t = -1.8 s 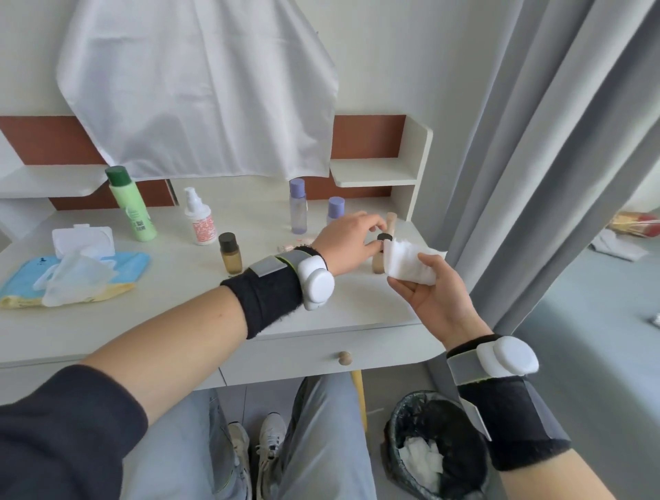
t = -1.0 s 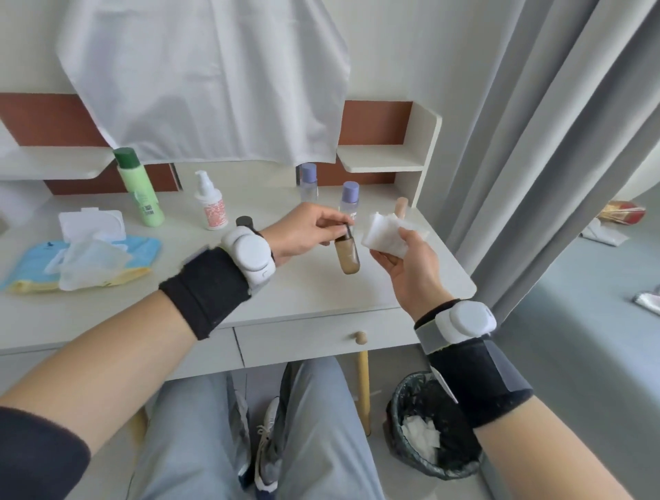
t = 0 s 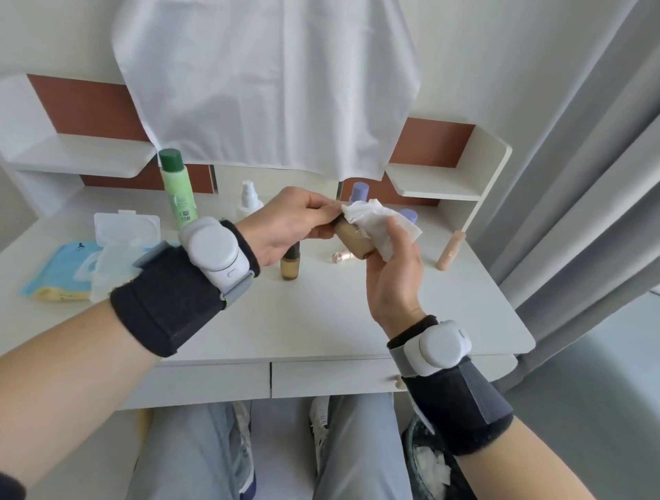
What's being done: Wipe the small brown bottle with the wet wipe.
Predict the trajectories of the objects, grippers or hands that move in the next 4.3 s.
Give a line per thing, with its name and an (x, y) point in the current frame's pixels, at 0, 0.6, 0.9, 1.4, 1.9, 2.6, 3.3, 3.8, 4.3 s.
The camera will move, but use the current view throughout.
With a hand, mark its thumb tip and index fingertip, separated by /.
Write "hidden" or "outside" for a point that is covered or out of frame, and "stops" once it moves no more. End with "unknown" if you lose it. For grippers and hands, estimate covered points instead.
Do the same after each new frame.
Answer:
small brown bottle with black cap: (353, 236) (323, 224) (312, 228) (313, 220) (297, 239) (287, 259) (275, 235) (275, 247) (272, 246)
white wet wipe: (379, 223) (374, 242) (349, 253) (320, 267) (306, 279) (312, 260) (293, 309) (312, 285) (309, 279)
left hand: (341, 208)/(351, 213) (318, 195)/(329, 187) (305, 203)/(305, 205) (292, 210)/(308, 203) (300, 204)/(302, 215) (292, 222)/(262, 235) (276, 196)/(248, 218) (279, 203)/(281, 228) (272, 202)/(275, 226)
right hand: (384, 218)/(362, 213) (387, 235)/(371, 233) (363, 242)/(349, 240) (331, 246)/(315, 247) (315, 286)/(296, 267) (318, 264)/(294, 259) (305, 284)/(293, 299) (323, 274)/(304, 267) (321, 286)/(297, 263)

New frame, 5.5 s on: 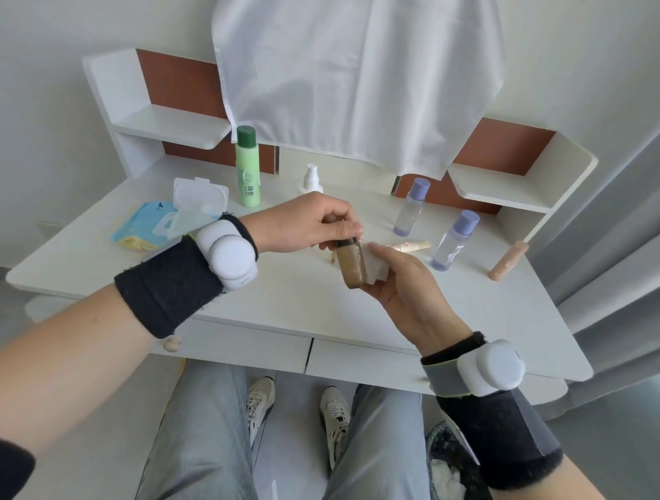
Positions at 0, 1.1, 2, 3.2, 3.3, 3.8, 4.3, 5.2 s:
small brown bottle with black cap: (350, 260) (355, 236) (359, 262) (373, 248) (374, 250) (393, 252) (400, 243) (411, 277)
white wet wipe: (374, 264) (366, 230) (361, 242) (395, 247) (393, 246) (401, 260) (408, 273) (482, 312)
left hand: (361, 224)/(355, 237) (361, 215)/(358, 221) (353, 234)/(353, 230) (362, 249)/(365, 231) (363, 250)/(365, 235) (392, 254)/(384, 238) (391, 247)/(386, 229) (426, 277)/(423, 249)
right hand: (370, 245)/(349, 248) (371, 231)/(358, 228) (361, 232)/(344, 262) (391, 232)/(360, 246) (393, 232)/(360, 249) (416, 245)/(387, 254) (411, 261)/(383, 258) (478, 300)/(478, 301)

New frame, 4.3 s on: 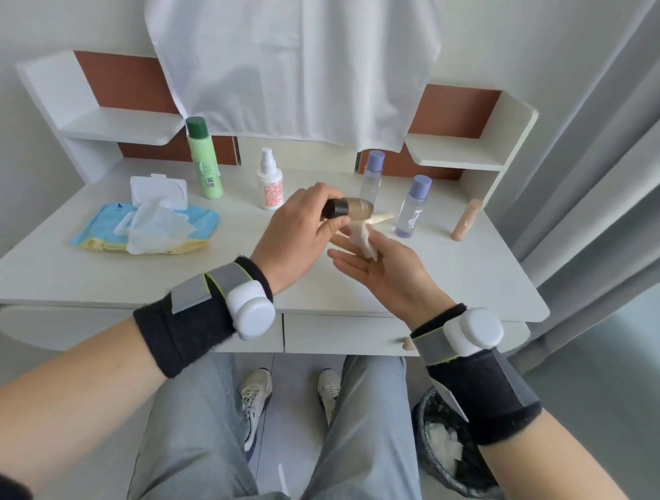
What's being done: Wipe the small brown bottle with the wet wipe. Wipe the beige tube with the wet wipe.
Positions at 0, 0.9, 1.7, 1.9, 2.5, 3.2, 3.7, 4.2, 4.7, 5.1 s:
small brown bottle with black cap: (349, 209) (369, 243) (367, 250) (367, 250) (367, 250) (354, 239) (345, 232) (321, 197) (330, 170) (329, 167)
small brown bottle with black cap: (306, 227) (306, 227) (306, 227) (306, 227) (306, 227) (306, 227) (305, 220) (306, 196) (316, 170) (313, 165)
white wet wipe: (362, 238) (435, 266) (578, 326) (597, 347) (547, 452) hidden hidden hidden hidden hidden
left hand: (343, 215)/(336, 198) (384, 241)/(379, 216) (557, 317)/(544, 311) (567, 335)/(584, 340) (552, 359)/(566, 365) (400, 247)/(413, 245) (311, 220)/(290, 205) (306, 207)/(306, 200) (319, 185)/(317, 181) (316, 195)/(311, 187)
right hand: (367, 227)/(339, 228) (435, 257)/(434, 258) (568, 314)/(574, 303) (597, 342)/(589, 332) (589, 374)/(595, 359) (420, 251)/(422, 232) (342, 237)/(344, 240) (324, 210)/(331, 200) (328, 182)/(335, 181) (326, 195)/(339, 176)

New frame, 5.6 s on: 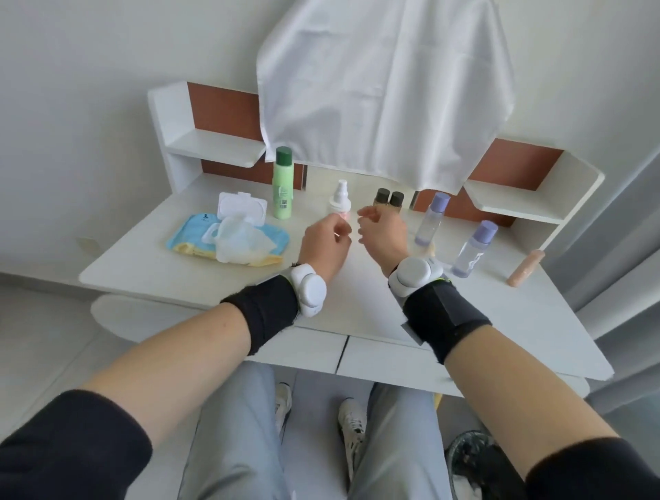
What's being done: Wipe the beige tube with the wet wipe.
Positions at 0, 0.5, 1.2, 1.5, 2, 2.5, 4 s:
white wet wipe: (241, 240) (241, 240) (336, 227) (384, 234) (402, 242) (395, 212) (404, 202)
left hand: (340, 235)/(348, 233) (229, 235)/(247, 199) (348, 204)/(342, 209) (371, 208)/(369, 217) (406, 212)/(391, 212) (394, 187)/(383, 197) (378, 181)/(395, 178)
right hand: (364, 224)/(355, 217) (251, 236)/(257, 241) (348, 191)/(350, 198) (391, 204)/(390, 209) (413, 204)/(408, 211) (407, 194)/(413, 209) (400, 212)/(385, 207)

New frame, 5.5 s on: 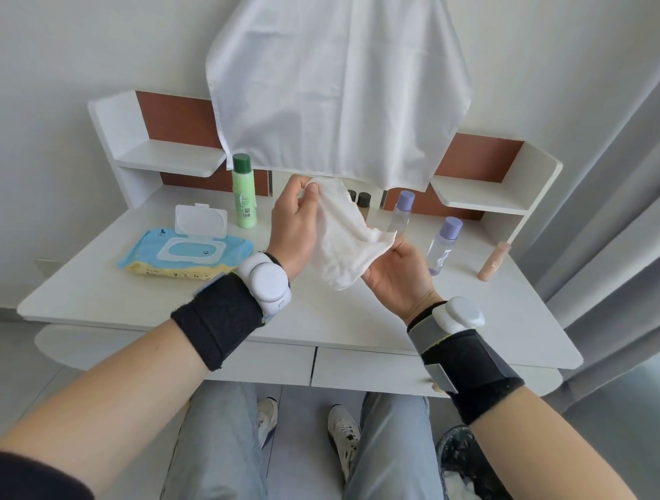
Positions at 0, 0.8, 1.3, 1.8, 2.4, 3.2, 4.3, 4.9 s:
white wet wipe: (345, 237) (339, 219) (348, 236) (345, 241) (344, 252) (329, 267) (352, 275) (390, 283)
left hand: (312, 184)/(319, 196) (272, 182)/(279, 198) (261, 208)/(273, 214) (256, 212)/(265, 227) (272, 215)/(281, 228) (326, 223)/(327, 240) (355, 250)/(360, 250) (401, 251)/(411, 250)
right hand: (369, 241)/(345, 222) (407, 214)/(403, 222) (429, 209)/(417, 220) (426, 217)/(419, 225) (408, 223)/(403, 232) (341, 247)/(326, 233) (353, 257)/(334, 255) (391, 272)/(369, 269)

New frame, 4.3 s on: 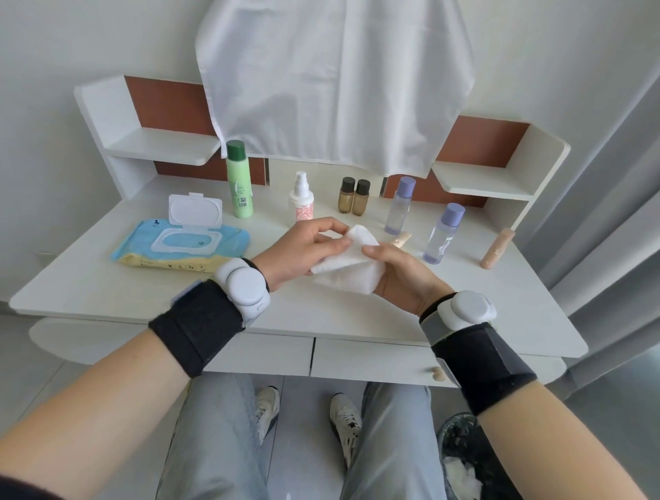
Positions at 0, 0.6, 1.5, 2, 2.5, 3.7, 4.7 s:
white wet wipe: (351, 264) (389, 273) (440, 267) (438, 250) (387, 239) (388, 261) (370, 274)
beige tube: (400, 240) (400, 240) (395, 245) (374, 254) (366, 260) (351, 226) (373, 246)
left hand: (353, 238)/(358, 239) (401, 239)/(411, 238) (385, 246)/(379, 247) (358, 220)/(371, 229) (353, 227)/(358, 241) (331, 192)/(334, 213) (343, 247)/(349, 248)
right hand: (351, 245)/(332, 244) (390, 260)/(368, 258) (436, 265)/(431, 253) (444, 236)/(445, 230) (395, 233)/(371, 232) (420, 239)/(388, 240) (413, 235)/(360, 244)

